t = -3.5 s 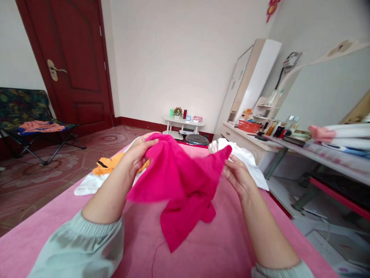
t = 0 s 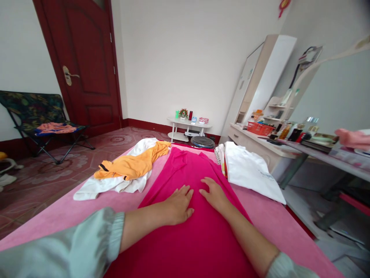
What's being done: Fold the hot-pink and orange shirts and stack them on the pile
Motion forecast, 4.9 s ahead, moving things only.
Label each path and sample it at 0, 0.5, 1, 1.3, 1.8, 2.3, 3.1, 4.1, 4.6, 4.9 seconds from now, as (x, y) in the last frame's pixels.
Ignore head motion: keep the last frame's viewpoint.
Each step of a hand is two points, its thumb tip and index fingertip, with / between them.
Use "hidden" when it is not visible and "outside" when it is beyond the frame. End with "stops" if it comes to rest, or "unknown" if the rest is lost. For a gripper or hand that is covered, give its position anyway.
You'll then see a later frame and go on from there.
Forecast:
hot-pink shirt: (191, 202) (188, 197) (182, 195) (184, 194) (187, 192) (185, 192) (184, 193) (183, 207) (182, 206) (183, 212)
left hand: (194, 211)/(195, 191) (185, 162)/(180, 158) (164, 158)/(160, 152) (164, 158)/(160, 152) (174, 165)/(175, 160) (174, 165)/(174, 159) (174, 164)/(173, 158) (170, 179)/(167, 169) (149, 192)/(153, 181) (130, 205)/(137, 199)

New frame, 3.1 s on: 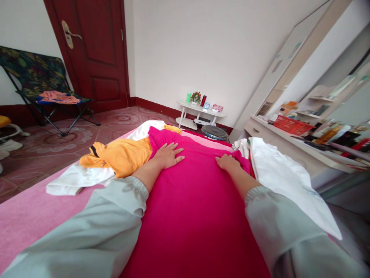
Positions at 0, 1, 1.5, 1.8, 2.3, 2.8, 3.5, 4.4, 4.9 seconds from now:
hot-pink shirt: (194, 193) (193, 215) (193, 218) (197, 235) (201, 263) (202, 258) (197, 209) (195, 199) (197, 207)
left hand: (185, 158)/(183, 149) (180, 177)/(175, 163) (150, 194)/(157, 177) (122, 214)/(133, 203) outside/(117, 253) outside/(88, 276) (191, 183)/(187, 167) (196, 157)/(191, 148) (190, 169)/(185, 158)
right hand: (216, 156)/(224, 154) (216, 182)/(223, 172) (252, 227)/(249, 204) outside/(282, 253) outside outside (220, 185)/(226, 175) (214, 161)/(218, 156) (220, 174)/(225, 166)

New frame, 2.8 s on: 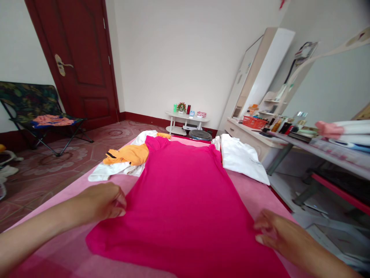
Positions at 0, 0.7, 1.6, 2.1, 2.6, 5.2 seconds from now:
hot-pink shirt: (185, 193) (186, 184) (185, 183) (186, 186) (181, 189) (192, 178)
left hand: (128, 211)/(129, 208) (180, 167)/(176, 159) (182, 153)/(179, 148) (178, 160)/(175, 154) (170, 173)/(169, 164) unknown
right hand: (253, 233)/(249, 224) (199, 167)/(204, 161) (196, 154)/(199, 150) (200, 161)/(204, 157) (202, 169)/(206, 163) (192, 150)/(193, 148)

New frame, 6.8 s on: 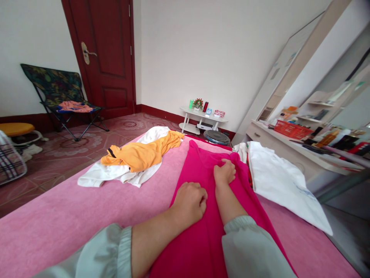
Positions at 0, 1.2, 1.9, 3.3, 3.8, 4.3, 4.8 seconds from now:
hot-pink shirt: (212, 197) (209, 189) (209, 198) (224, 241) (222, 252) (231, 277) (226, 249)
left hand: (202, 200)/(205, 201) (200, 191)/(200, 182) (200, 190)/(200, 182) outside/(204, 275) outside unknown
right hand: (220, 165)/(222, 160) (213, 151)/(212, 149) (199, 159)/(201, 152) outside/(214, 256) outside/(210, 262) outside outside

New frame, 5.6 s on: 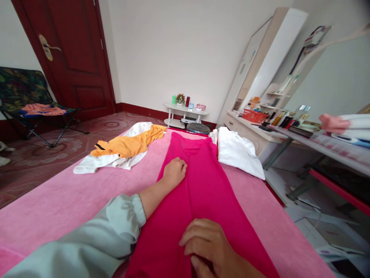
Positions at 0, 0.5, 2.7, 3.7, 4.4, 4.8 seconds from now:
hot-pink shirt: (197, 187) (197, 191) (184, 165) (177, 191) (182, 190) (182, 184)
left hand: (185, 166)/(185, 166) (185, 170)/(187, 163) (182, 170)/(183, 172) (182, 177)/(182, 164) (187, 230)/(191, 226) (185, 250)/(191, 248)
right hand: (194, 259)/(185, 262) (239, 217)/(247, 218) (178, 137)/(177, 138) (184, 275)/(175, 264) outside (195, 194)/(187, 185)

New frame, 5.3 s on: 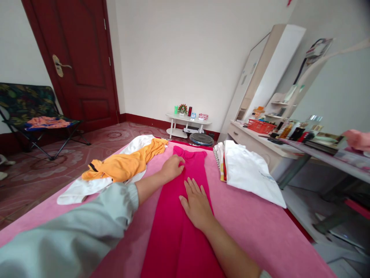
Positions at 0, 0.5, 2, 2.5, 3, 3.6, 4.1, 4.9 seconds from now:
hot-pink shirt: (182, 201) (184, 195) (189, 194) (192, 196) (189, 192) (191, 191) (191, 197) (184, 229)
left hand: (182, 167)/(185, 164) (187, 156)/(186, 156) (199, 177)/(195, 173) (194, 178)/(194, 176) (197, 180)/(196, 177) (191, 167)/(190, 166) (184, 171)/(186, 163) (145, 247)/(160, 238)
right hand: (182, 196)/(185, 182) (182, 196)/(185, 182) (208, 156)/(205, 155) (206, 154)/(206, 154) unknown

